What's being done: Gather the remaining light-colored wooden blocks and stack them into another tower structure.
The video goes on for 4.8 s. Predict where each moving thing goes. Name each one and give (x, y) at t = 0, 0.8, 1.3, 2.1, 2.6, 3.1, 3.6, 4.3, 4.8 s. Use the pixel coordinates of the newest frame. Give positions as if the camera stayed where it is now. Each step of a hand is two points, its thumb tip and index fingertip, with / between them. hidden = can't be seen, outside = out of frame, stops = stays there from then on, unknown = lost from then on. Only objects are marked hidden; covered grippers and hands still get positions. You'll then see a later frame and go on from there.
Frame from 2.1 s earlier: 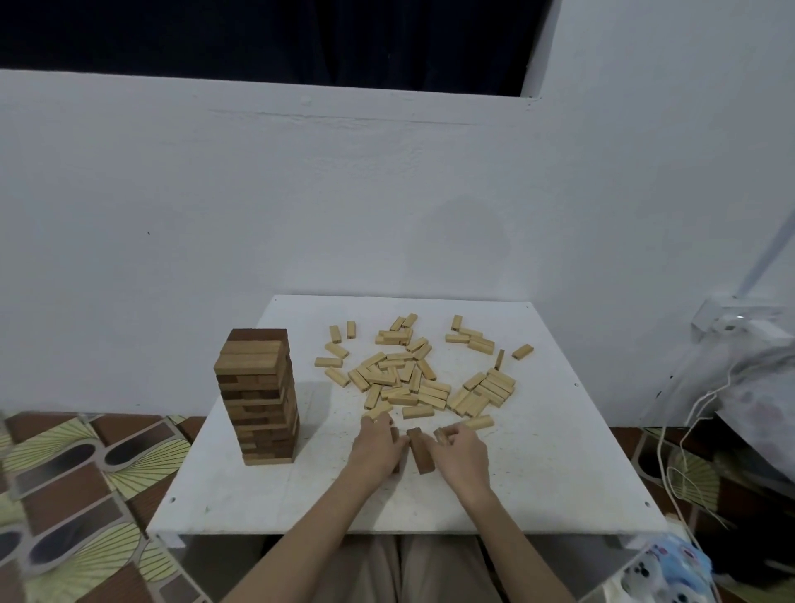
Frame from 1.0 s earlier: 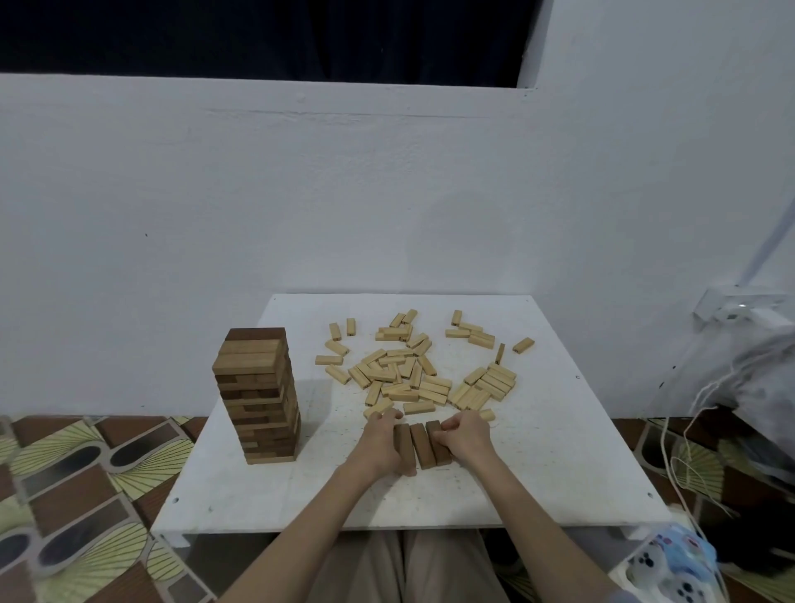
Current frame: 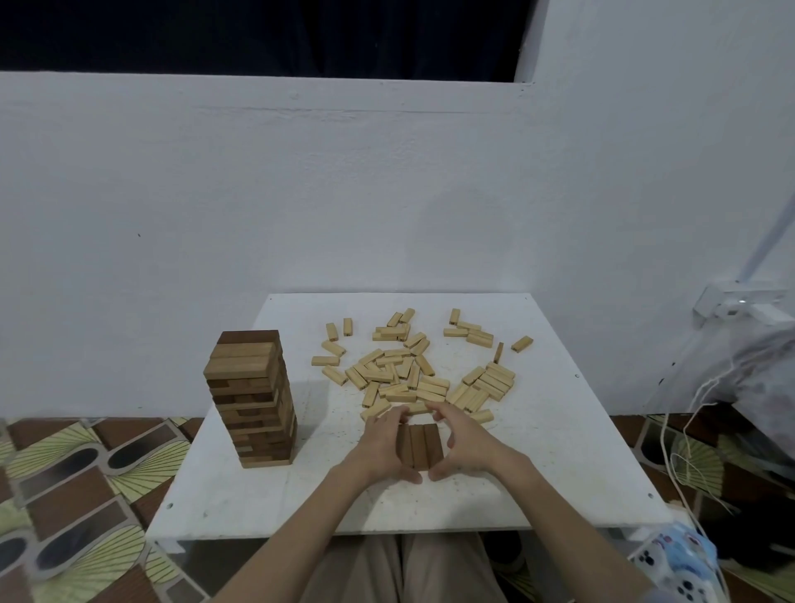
three dark wooden blocks: (419, 446) (419, 446) (421, 441) (352, 343) (260, 333) (234, 340) stops
left hand: (425, 475)/(408, 404) (422, 476)/(410, 405) (428, 471)/(416, 400) (349, 369)/(351, 288) (261, 360)/(264, 281) (233, 368)/(240, 294) (235, 372)/(241, 298) (166, 330)/(211, 313) (173, 341)/(222, 324)
right hand: (425, 475)/(425, 404) (425, 475)/(417, 402) (427, 470)/(414, 397) (348, 372)/(356, 279) (258, 356)/(269, 270) (231, 365)/(238, 281) (230, 368)/(236, 283) (274, 329)/(288, 299) (221, 348)/(269, 317)

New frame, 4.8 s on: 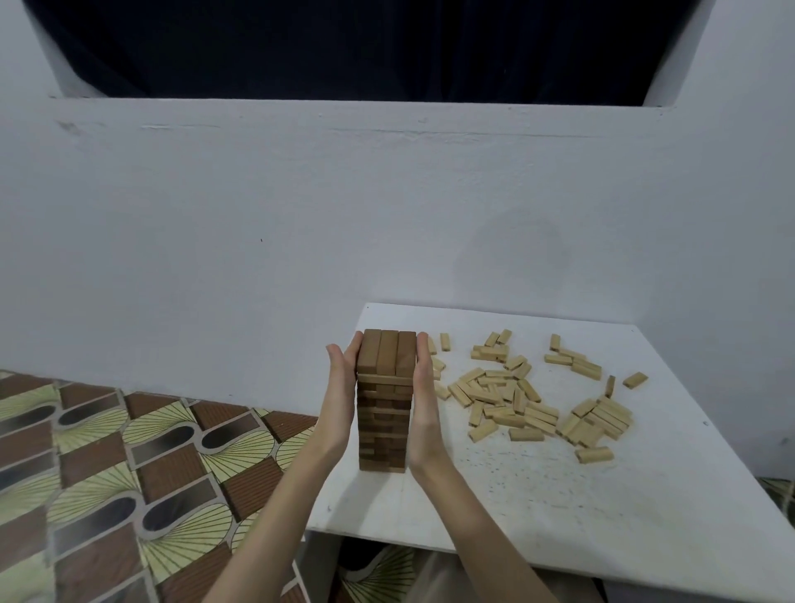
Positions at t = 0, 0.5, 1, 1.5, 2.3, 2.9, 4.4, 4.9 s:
left hand: (335, 343)/(365, 331) (377, 366)/(350, 303) (385, 390)/(367, 317) (384, 384)/(374, 315) (389, 389)/(377, 317) (335, 345)/(355, 332) (338, 355)/(354, 338) unknown
right hand: (403, 356)/(416, 329) (396, 354)/(450, 293) (392, 387)/(417, 310) (392, 387)/(421, 312) (391, 383)/(420, 309) (424, 360)/(431, 335) (407, 365)/(419, 334) unknown

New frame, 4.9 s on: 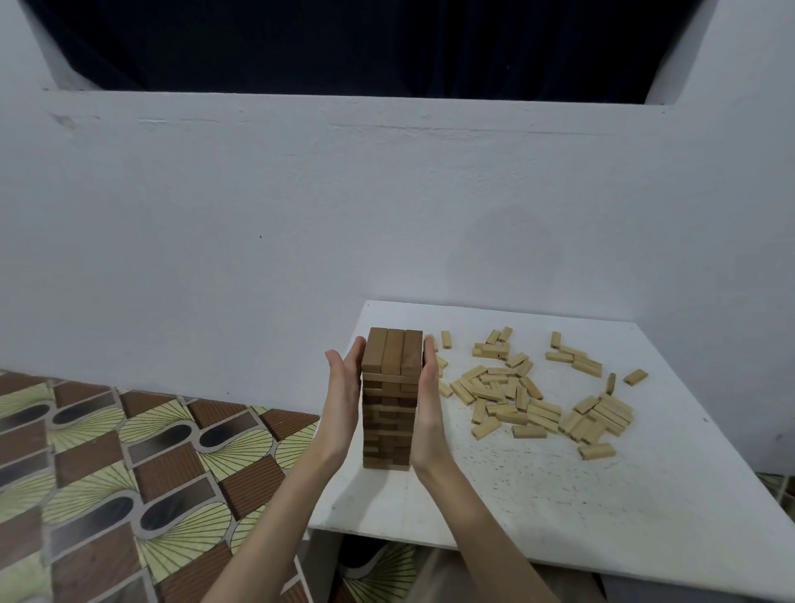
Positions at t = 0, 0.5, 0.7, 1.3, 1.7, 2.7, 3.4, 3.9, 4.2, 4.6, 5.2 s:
three light wooden blocks: (581, 426) (581, 426) (581, 426) (581, 426) (581, 426) (606, 451) (634, 478) (642, 478) stops

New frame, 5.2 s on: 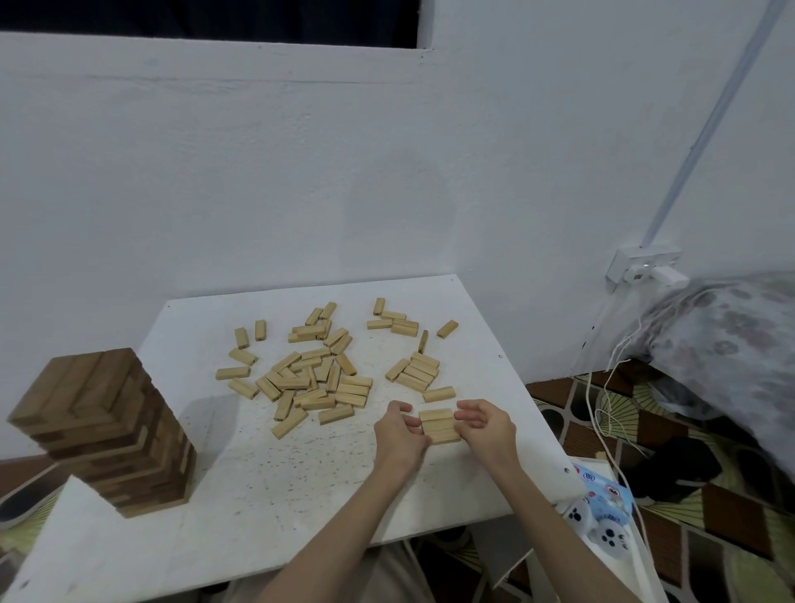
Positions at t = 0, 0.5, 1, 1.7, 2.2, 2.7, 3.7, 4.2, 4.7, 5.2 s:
three light wooden blocks: (335, 413) (335, 413) (335, 413) (335, 413) (335, 413) (327, 417) (323, 429) stops
left hand: (429, 439)/(412, 411) (428, 440)/(413, 412) (428, 437)/(413, 412) (400, 413)/(388, 397) (293, 415)/(298, 406) (287, 430)/(288, 415) (290, 427)/(283, 411) (314, 436)/(300, 415) (323, 439)/(298, 399) (324, 456)/(312, 399)
right hand: (463, 426)/(456, 409) (460, 425)/(457, 409) (459, 425)/(457, 410) (457, 409)/(453, 394) (358, 420)/(352, 402) (317, 408)/(315, 389) (339, 418)/(354, 399) (340, 427)/(349, 404) (358, 430)/(351, 396) (331, 453)/(326, 388)

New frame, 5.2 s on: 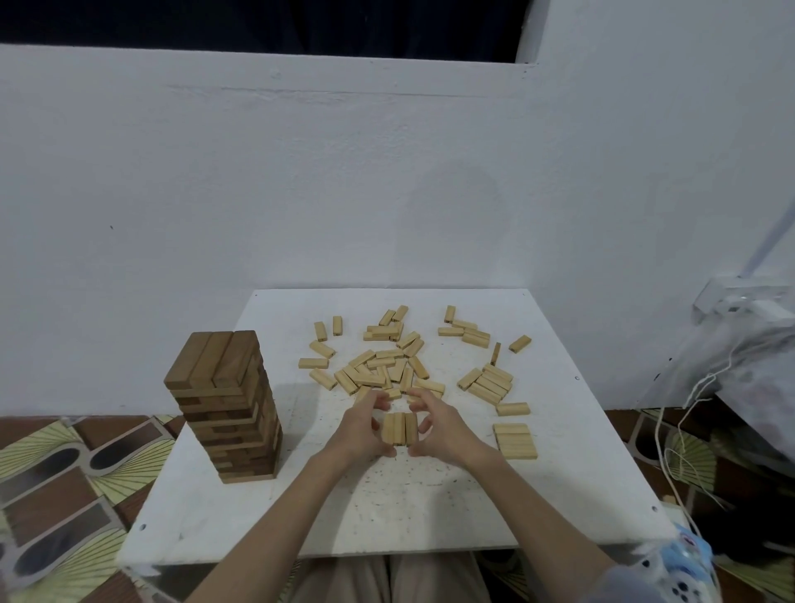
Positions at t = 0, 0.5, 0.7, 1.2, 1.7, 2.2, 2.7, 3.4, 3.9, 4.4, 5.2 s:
three light wooden blocks: (399, 429) (399, 430) (399, 431) (401, 433) (405, 433) (465, 422) (513, 430) (514, 434) stops
left hand: (400, 455)/(389, 397) (401, 453)/(391, 397) (404, 455)/(392, 399) (407, 458)/(393, 400) (414, 457)/(396, 398) (477, 444)/(451, 381) (536, 452)/(497, 388) (529, 458)/(499, 394) (510, 407)/(474, 389) (486, 374)/(489, 419) (494, 378)/(485, 422)
right hand: (406, 453)/(403, 388) (403, 450)/(400, 388) (403, 449)/(400, 389) (402, 457)/(401, 390) (404, 456)/(402, 390) (464, 441)/(460, 376) (511, 446)/(507, 385) (516, 456)/(509, 393) (530, 413)/(538, 377) (544, 373)/(535, 407) (543, 376)/(537, 406)

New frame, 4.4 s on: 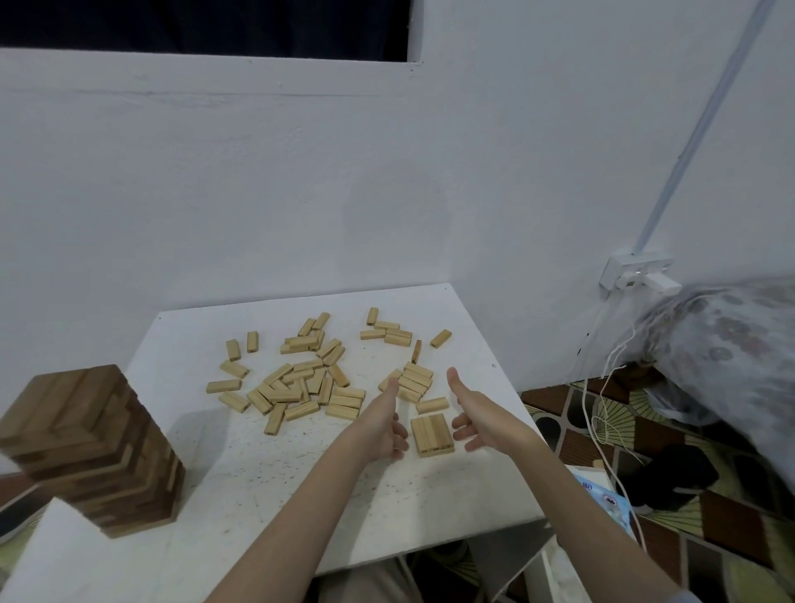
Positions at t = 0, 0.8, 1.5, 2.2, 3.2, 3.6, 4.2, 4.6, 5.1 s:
left hand: (397, 375)/(406, 419) (404, 378)/(405, 422) (405, 377)/(401, 417) (440, 462)/(416, 394) (436, 456)/(416, 388) (443, 457)/(415, 387) (446, 458)/(416, 388) (443, 458)/(412, 385) (342, 410)/(343, 404)
right hand: (450, 367)/(451, 399) (449, 370)/(453, 399) (447, 368)/(453, 394) (442, 462)/(426, 384) (434, 448)/(418, 384) (436, 454)/(425, 384) (440, 455)/(425, 384) (435, 458)/(424, 380) (385, 408)/(382, 387)

